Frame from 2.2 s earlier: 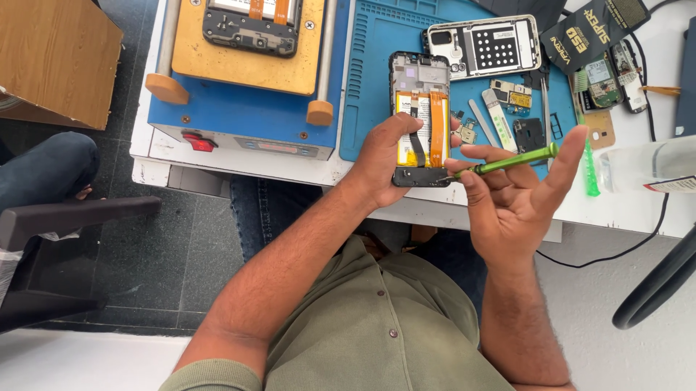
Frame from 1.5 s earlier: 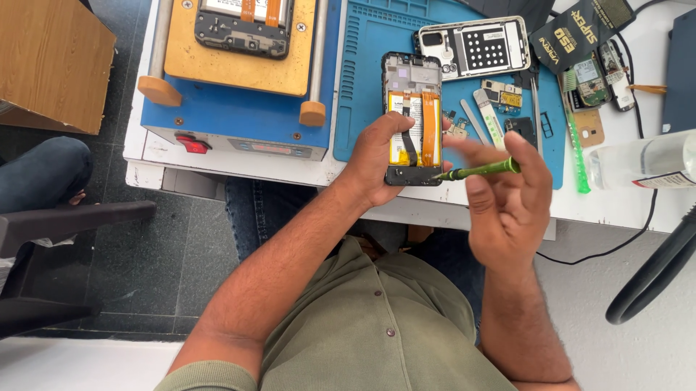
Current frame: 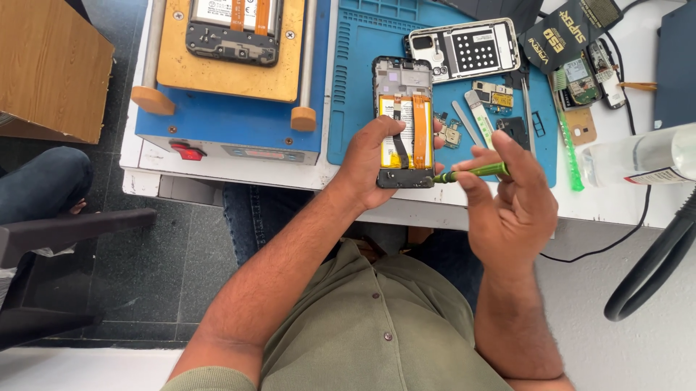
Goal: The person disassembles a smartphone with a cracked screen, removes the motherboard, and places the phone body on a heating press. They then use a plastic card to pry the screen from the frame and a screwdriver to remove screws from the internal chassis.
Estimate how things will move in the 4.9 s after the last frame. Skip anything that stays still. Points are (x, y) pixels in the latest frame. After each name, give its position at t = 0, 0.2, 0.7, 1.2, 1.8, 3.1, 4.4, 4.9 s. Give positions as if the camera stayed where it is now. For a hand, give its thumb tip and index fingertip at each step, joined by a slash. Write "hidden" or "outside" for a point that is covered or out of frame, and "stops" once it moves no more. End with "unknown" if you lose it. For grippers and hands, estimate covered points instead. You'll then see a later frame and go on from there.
green precision screwdriver: (470, 174) (468, 174) (468, 165) (476, 163) (475, 139) (470, 119) (489, 160) (487, 160)
right hand: (458, 175)/(502, 130) (463, 177)/(499, 137) (458, 169)/(505, 122) (453, 175)/(521, 123) (430, 169)/(455, 125) (428, 160)/(487, 86) (457, 168)/(546, 136) (454, 168)/(542, 136)

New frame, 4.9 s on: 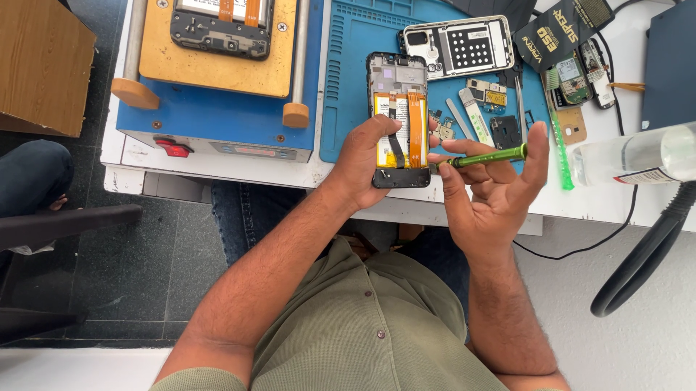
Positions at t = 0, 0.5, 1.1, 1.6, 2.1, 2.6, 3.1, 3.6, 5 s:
green precision screwdriver: (481, 159) (472, 159) (463, 162) (464, 153) (465, 154) (464, 154) (458, 159) (459, 158) (446, 146)
right hand: (447, 167)/(535, 135) (446, 163)/(509, 134) (444, 167)/(484, 128) (468, 161)/(498, 122) (469, 158)/(498, 116) (460, 152)/(491, 109) (452, 161)/(485, 119) (454, 156)/(497, 110) (422, 173)/(426, 160)

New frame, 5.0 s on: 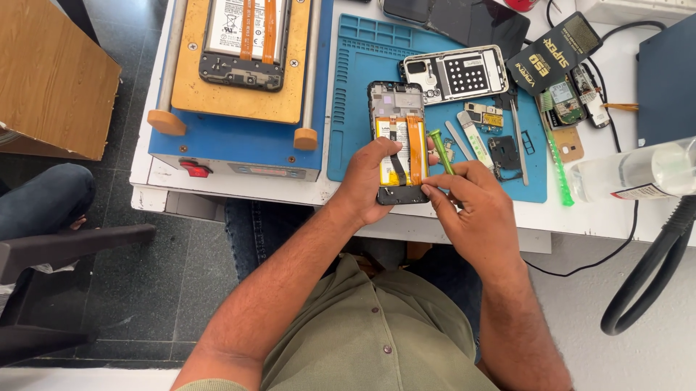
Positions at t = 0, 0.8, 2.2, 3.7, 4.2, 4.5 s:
green precision screwdriver: (447, 165) (452, 157) (460, 197) (459, 192) stops
right hand: (424, 192)/(428, 178) (442, 187)/(430, 168) (447, 197)/(482, 176) (455, 193)/(475, 161) (455, 189)/(470, 160) (457, 191)/(475, 154)

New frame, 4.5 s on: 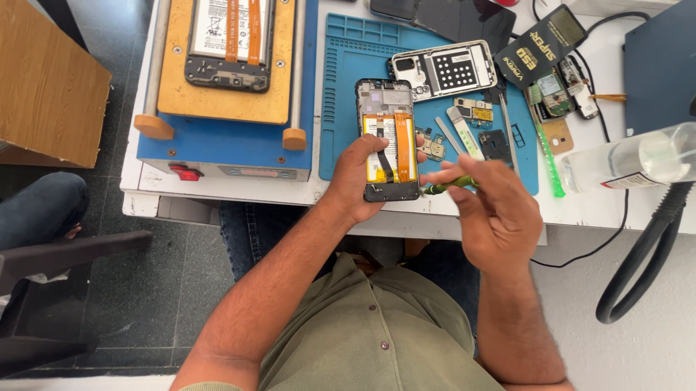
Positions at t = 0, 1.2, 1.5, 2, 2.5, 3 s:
green precision screwdriver: (448, 185) (464, 173) (467, 173) (447, 154) (442, 145) (459, 131)
left hand: (382, 141)/(410, 129) (382, 141)/(414, 134) (382, 141)/(412, 131) (384, 139)/(409, 134) (389, 139)/(413, 132) (344, 117)/(397, 116)
right hand: (448, 186)/(464, 148) (439, 187)/(530, 139) (437, 185)/(536, 142) (408, 186)/(418, 146) (394, 181)/(430, 117) (446, 160)/(445, 136)

